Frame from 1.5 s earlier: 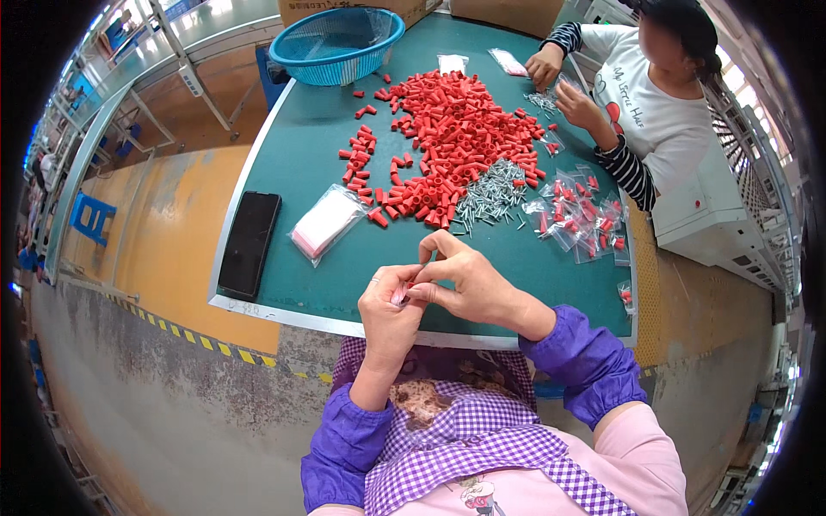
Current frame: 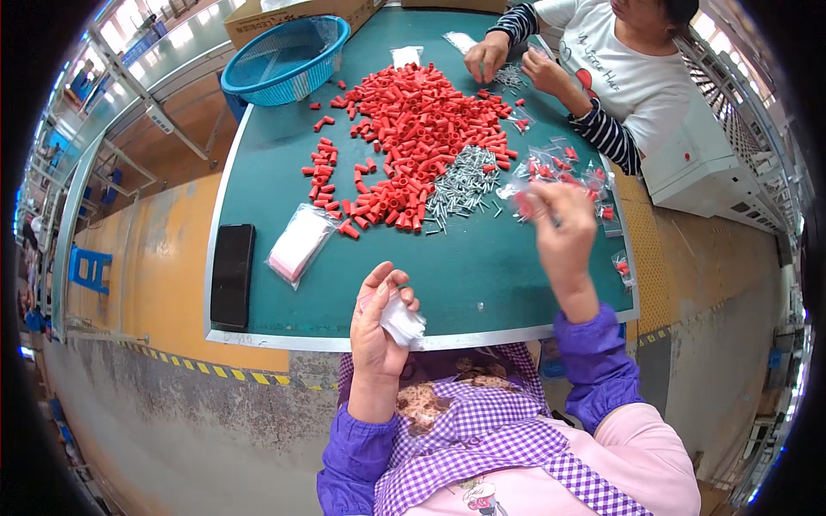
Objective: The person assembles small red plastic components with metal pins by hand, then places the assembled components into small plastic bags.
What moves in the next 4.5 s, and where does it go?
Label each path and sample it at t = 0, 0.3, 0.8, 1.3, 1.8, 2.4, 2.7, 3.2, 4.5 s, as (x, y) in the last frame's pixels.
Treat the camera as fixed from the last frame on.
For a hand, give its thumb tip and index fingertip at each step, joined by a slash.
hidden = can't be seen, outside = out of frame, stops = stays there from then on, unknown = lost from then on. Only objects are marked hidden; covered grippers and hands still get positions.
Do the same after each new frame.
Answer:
bundle of small clear zip bags: (401, 321) (407, 313) (408, 325) (405, 333) (378, 313) (386, 313) (385, 314) (391, 308) (379, 292)
small clear zip bag: hidden hidden (411, 282) (421, 308) (416, 307) (408, 299) (405, 303) (407, 298) (394, 283)
small metal screws: hidden hidden hidden hidden hidden (426, 258) (457, 231) (405, 296) hidden
left hand: (384, 284)/(387, 265) (383, 283)/(383, 259) (381, 285)/(391, 269) (402, 290)/(404, 287) (404, 290)/(403, 289) (424, 295)/(414, 293) (424, 299)/(412, 296) (428, 294)/(412, 290) (408, 276)/(392, 276)
right hand: (521, 205)/(527, 200) (434, 275)/(435, 275) (424, 270)/(423, 268) (435, 258)/(437, 260) (445, 223)/(447, 220) (431, 255)/(429, 254) (459, 224)/(456, 226) (419, 296)/(414, 283) (420, 242)/(415, 232)

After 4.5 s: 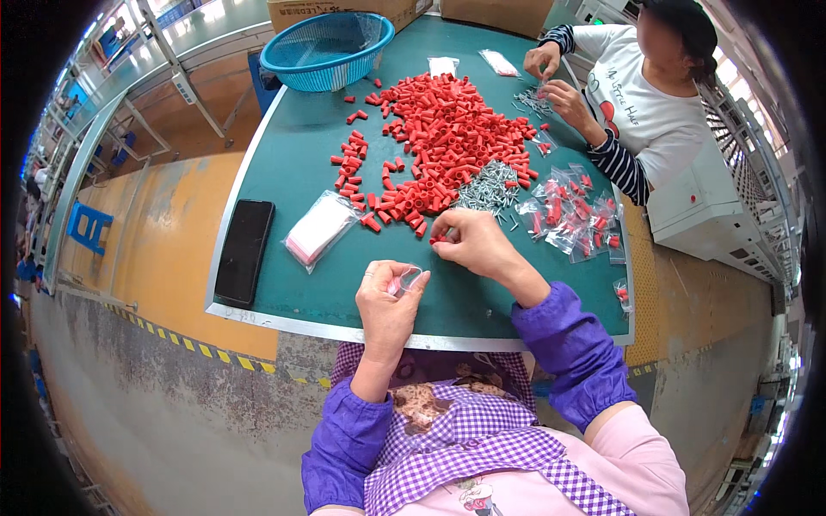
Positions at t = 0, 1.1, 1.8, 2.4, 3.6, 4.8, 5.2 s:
bundle of small clear zip bags: (394, 286) (398, 298) (394, 299) (424, 317) (421, 327) (398, 302) (402, 300)
small clear zip bag: (409, 280) (424, 277) (444, 280) (498, 257) hidden hidden hidden
small clear zip bag: hidden hidden hidden hidden (440, 307) (428, 291) (425, 280)
red plastic caps: (440, 239) hidden (448, 286) (505, 264) hidden hidden hidden
left hand: (424, 275)/(408, 272) (425, 279)/(429, 256) (425, 281)/(423, 280) (423, 280)/(424, 268) (423, 281)/(426, 277) (434, 285)/(424, 288) (434, 283)/(426, 281)
right hand: (440, 243)/(436, 234) (431, 269)/(425, 269) (451, 268)/(444, 267) (506, 251)/(507, 245) (438, 286)/(432, 287) (466, 230)/(466, 228) (459, 245)/(457, 236)

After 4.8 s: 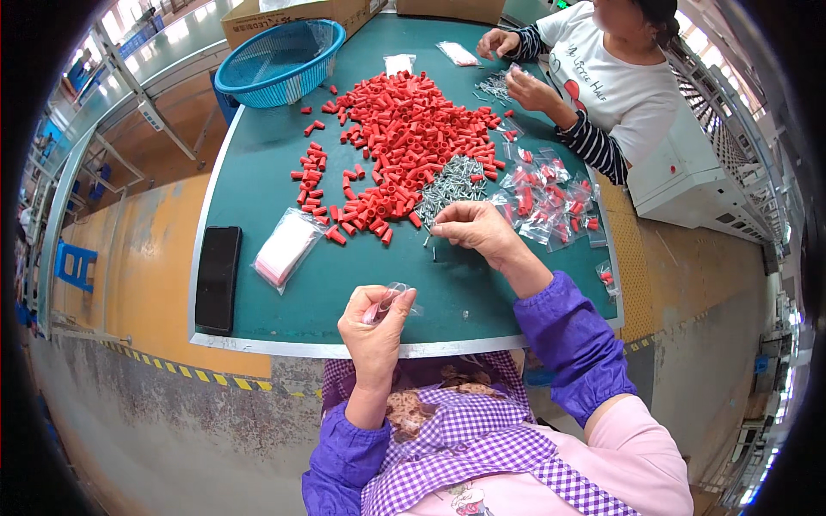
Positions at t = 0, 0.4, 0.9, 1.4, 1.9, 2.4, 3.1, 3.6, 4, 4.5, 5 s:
bundle of small clear zip bags: (372, 313) (376, 310) (377, 311) (364, 306) (354, 310) (320, 342) (337, 314) (339, 317) (338, 311) (347, 304) (343, 303)
small clear zip bag: (401, 299) (397, 288) (393, 289) (377, 285) (372, 288) (332, 320) (341, 297) (352, 292) (350, 286) (355, 284) (371, 282)
red plastic cap: hidden hidden hidden hidden (387, 260) (342, 290) (348, 291) (353, 292) (352, 287) (361, 284) (370, 280)
left hand: (407, 293)/(397, 296) (406, 290)/(399, 289) (402, 291)/(393, 292) (385, 287)/(374, 287) (382, 289)/(372, 288) (345, 319)/(337, 320) (356, 295)/(346, 294) (362, 294)/(353, 288) (363, 290)/(354, 281) (368, 284)/(356, 273) (372, 286)/(361, 270)
right hand: (435, 231)/(436, 229) (426, 250)/(423, 240) (389, 246)/(396, 232) (396, 239)/(397, 232) (387, 260)/(381, 251) (354, 297)/(341, 280) (348, 291)/(351, 276) (385, 242)/(382, 234) (376, 249)/(364, 242) (359, 285)/(357, 268) (380, 253)/(379, 255)

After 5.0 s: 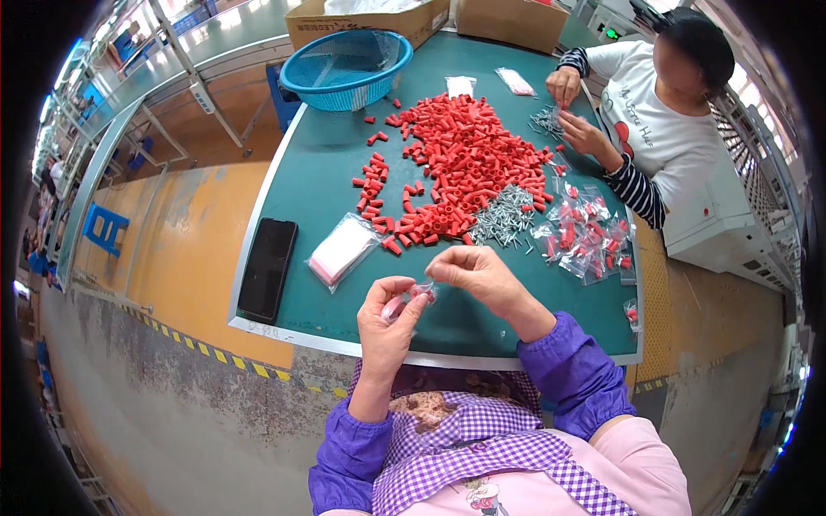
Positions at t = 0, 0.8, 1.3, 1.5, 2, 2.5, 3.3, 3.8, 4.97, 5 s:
bundle of small clear zip bags: (392, 310) (407, 312) (412, 321) (418, 320) (438, 333) (439, 329) (418, 329) (428, 343) (416, 316) (415, 317)
small clear zip bag: (422, 293) (455, 290) (458, 301) (458, 309) (581, 244) hidden hidden hidden hidden hidden
small clear zip bag: hidden hidden hidden hidden hidden hidden (458, 334) (448, 323) (434, 305) (433, 305)
red plastic cap: (421, 292) (454, 294) (455, 306) hidden hidden hidden hidden hidden hidden hidden
left hand: (422, 297)/(413, 281) (439, 301)/(436, 299) (445, 306)/(441, 306) (453, 310)/(448, 305) (433, 297)/(434, 276) (430, 298)/(433, 277) (446, 310)/(447, 309) (439, 307)/(433, 306) (445, 302)/(431, 311) (444, 301)/(431, 310)
right hand: (434, 268)/(432, 269) (464, 280)/(464, 283) (468, 298)/(469, 295) (462, 309)/(464, 303) (569, 248)/(576, 241) (445, 310)/(443, 309) (466, 299)/(466, 302) (479, 241)/(486, 240) (480, 258)/(474, 253) (478, 259)/(472, 255)

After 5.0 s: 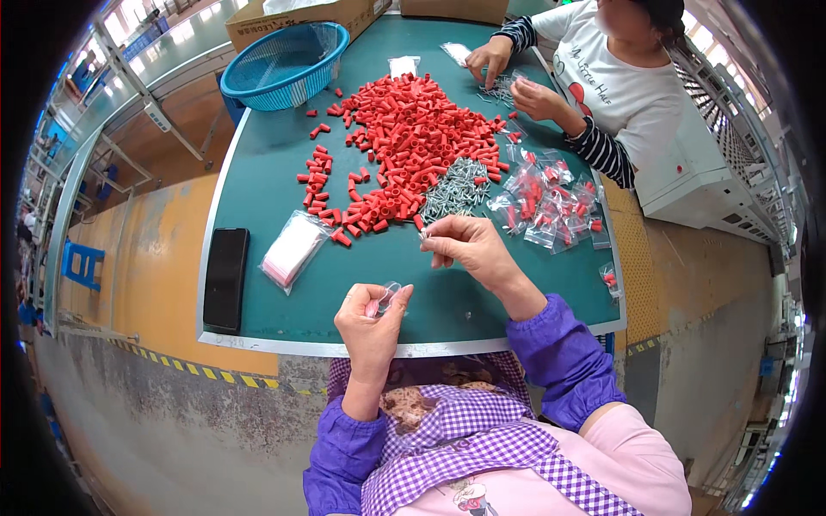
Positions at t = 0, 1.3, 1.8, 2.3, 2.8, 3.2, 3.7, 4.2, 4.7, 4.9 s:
bundle of small clear zip bags: (373, 310) (370, 309) (362, 302) (369, 301) (361, 306) (356, 310) (362, 311) (374, 317) (397, 320) (398, 320)
small clear zip bag: (390, 295) (385, 294) (377, 289) (379, 294) (392, 289) (405, 291) (400, 293) (418, 296) (512, 215) hidden
red plastic caps: hidden hidden (379, 250) (384, 269) (390, 288) (402, 296) (404, 296) (421, 301) (509, 215) hidden
left hand: (401, 290)/(388, 301) (398, 292)/(382, 297) (389, 287)/(374, 292) (387, 288)/(375, 284) (385, 287)/(382, 275) (383, 292)/(380, 284) (389, 295)/(389, 296) (404, 300)/(402, 300) (375, 287)/(382, 266) (378, 289)/(383, 268)
right hand: (429, 241)/(424, 237) (379, 231)/(374, 214) (381, 244)/(374, 234) (379, 291)/(379, 279) (393, 253)/(395, 253) (402, 269)/(401, 273) (406, 278)/(408, 279) (424, 285)/(425, 286) (504, 228)/(506, 222) (406, 300)/(410, 295)

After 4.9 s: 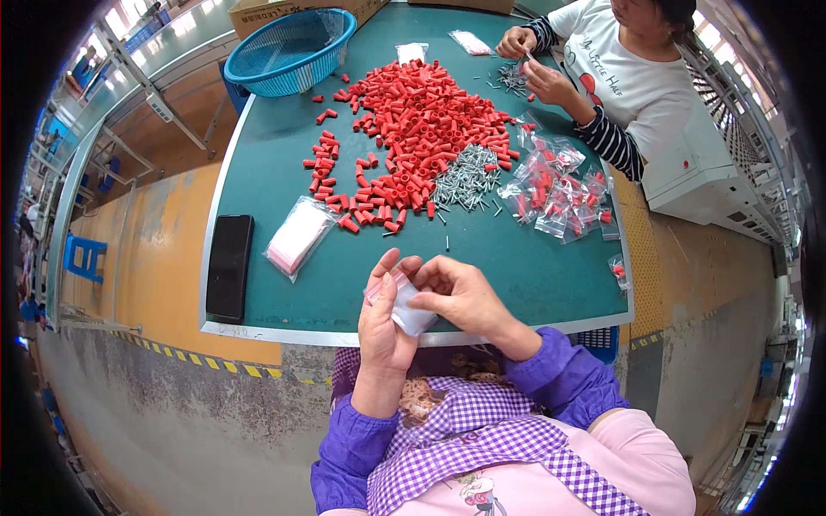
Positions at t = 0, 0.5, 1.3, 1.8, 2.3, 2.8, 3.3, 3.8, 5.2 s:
bundle of small clear zip bags: (408, 308) (405, 331) (406, 327) (381, 307) (405, 328) (389, 308) (390, 305) (391, 302) (379, 295)
small clear zip bag: hidden (413, 300) (424, 305) (416, 304) (419, 302) (422, 301) (422, 296) (409, 283) (395, 284)
left hand: (388, 275)/(393, 254) (375, 283)/(396, 266) (407, 284)/(409, 282) (411, 287)/(405, 291) (410, 291)/(409, 284) (416, 290)/(414, 289) (418, 286)/(416, 283) (424, 280)/(414, 284) (414, 281)/(393, 280)
right hand: (417, 288)/(420, 282) (423, 276)/(421, 280) (460, 248)/(465, 248) (486, 204)/(496, 201) (506, 218)/(506, 203) (486, 219)/(486, 207) (485, 209)/(487, 207) (474, 207)/(476, 204) (406, 230)/(402, 221)

